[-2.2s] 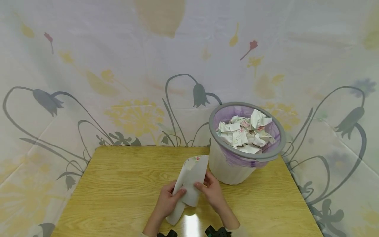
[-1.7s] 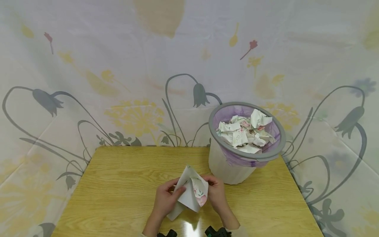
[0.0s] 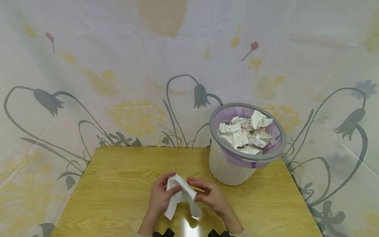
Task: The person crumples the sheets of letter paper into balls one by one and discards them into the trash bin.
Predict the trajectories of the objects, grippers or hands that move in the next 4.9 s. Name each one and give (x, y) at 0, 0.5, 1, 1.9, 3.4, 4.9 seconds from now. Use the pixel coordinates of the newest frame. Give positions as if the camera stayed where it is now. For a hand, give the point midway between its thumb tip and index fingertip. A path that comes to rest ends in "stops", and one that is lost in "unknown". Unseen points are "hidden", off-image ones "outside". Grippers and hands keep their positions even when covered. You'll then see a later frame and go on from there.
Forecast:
white sheet of letter paper: (182, 192) (183, 192) (184, 190) (188, 198) (187, 196) (193, 197)
left hand: (180, 179) (183, 175) (186, 178) (188, 182) (188, 187) (190, 188)
right hand: (193, 189) (185, 189) (185, 188) (191, 185) (192, 184) (197, 184)

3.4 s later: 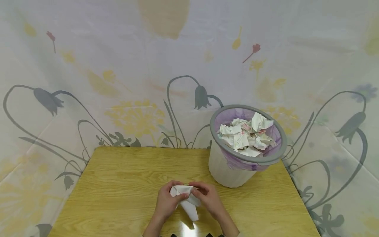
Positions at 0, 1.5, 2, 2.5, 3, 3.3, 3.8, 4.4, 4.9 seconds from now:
white sheet of letter paper: (187, 197) (193, 199) (188, 196) (187, 193) (185, 188) (185, 186) (192, 187) stops
left hand: (188, 188) (189, 189) (185, 188) (179, 182) (179, 181) (180, 182) (189, 181) (195, 187) (193, 187)
right hand: (191, 186) (197, 185) (192, 187) (195, 190) (190, 186) (189, 181) (198, 180) (196, 182) (193, 181)

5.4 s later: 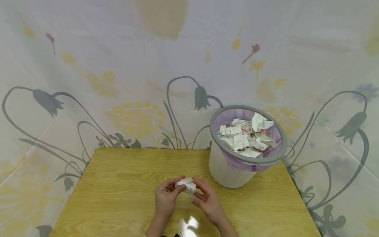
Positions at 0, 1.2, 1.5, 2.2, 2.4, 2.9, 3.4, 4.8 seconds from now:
right hand: (193, 185) (190, 192) (189, 189) (191, 187) (191, 188) (191, 188) (193, 187) (226, 178)

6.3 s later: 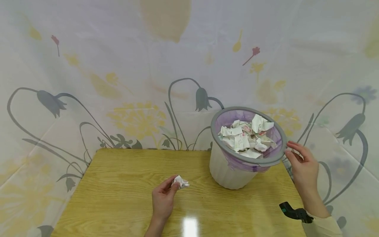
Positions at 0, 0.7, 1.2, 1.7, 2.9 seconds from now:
white sheet of letter paper: (181, 182) (182, 175) (191, 157) (205, 140) (246, 115)
left hand: (180, 179) (183, 173) (192, 154) (206, 137) (247, 112)

